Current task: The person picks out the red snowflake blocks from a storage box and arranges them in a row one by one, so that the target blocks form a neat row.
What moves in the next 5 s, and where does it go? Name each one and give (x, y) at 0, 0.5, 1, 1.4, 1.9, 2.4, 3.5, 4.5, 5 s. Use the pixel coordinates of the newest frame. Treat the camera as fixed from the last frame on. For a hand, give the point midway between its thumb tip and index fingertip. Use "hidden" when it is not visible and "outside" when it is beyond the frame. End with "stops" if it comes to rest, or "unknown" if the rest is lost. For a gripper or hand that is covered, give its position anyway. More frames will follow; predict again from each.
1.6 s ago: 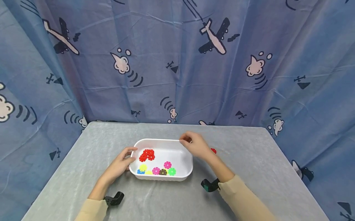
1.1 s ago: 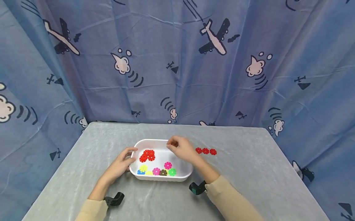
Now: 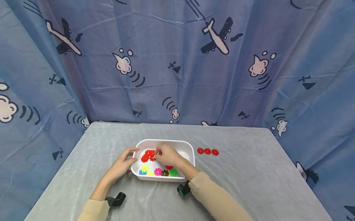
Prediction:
red snowflake block: (153, 158) (153, 158) (152, 159) (153, 160) (155, 160) (155, 157) (177, 153) (208, 148) (220, 148)
right hand: (161, 156) (160, 158) (160, 159) (160, 160) (161, 159) (163, 156) (185, 152) (216, 147) (229, 147)

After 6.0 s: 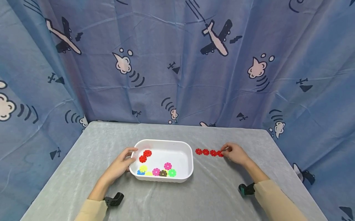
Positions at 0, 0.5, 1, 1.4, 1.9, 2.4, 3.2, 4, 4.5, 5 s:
right hand: (227, 151) (222, 145) (211, 141) (199, 140) (184, 143) (172, 144) (157, 148) (155, 153) (155, 155) (155, 158)

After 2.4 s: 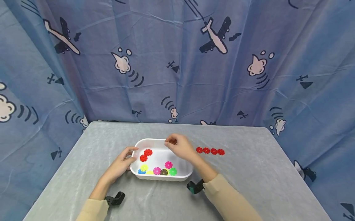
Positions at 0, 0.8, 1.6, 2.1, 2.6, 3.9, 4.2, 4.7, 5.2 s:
red snowflake block: (149, 152) (149, 152) (149, 152) (149, 154) (149, 154) (151, 152) (156, 152) (172, 149) (193, 146)
right hand: (172, 143) (157, 147) (155, 152) (155, 155) (156, 157) (157, 153) (163, 153) (178, 149) (199, 147)

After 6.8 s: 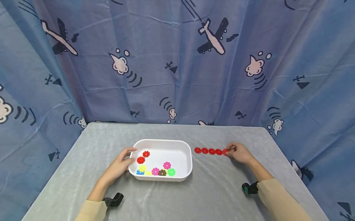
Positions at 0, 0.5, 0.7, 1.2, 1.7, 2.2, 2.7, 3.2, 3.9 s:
right hand: (232, 151) (232, 151) (232, 151) (217, 146) (198, 146) (179, 147) (163, 150) (152, 152) (147, 153)

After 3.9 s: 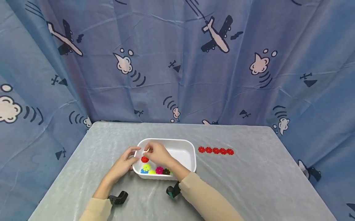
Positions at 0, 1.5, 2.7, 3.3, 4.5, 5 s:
red snowflake block: (145, 160) (145, 159) (148, 156) (162, 154) (210, 143) (227, 145)
right hand: (151, 153) (152, 159) (158, 154) (171, 152) (218, 142) (235, 143)

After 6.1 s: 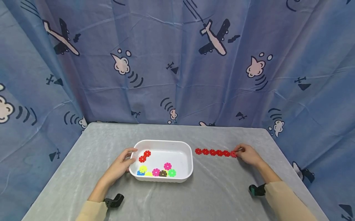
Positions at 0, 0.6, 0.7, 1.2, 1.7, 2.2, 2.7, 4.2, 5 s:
right hand: (242, 152) (236, 148) (232, 148) (212, 146) (194, 146) (177, 149) (165, 150) (150, 157) (150, 159)

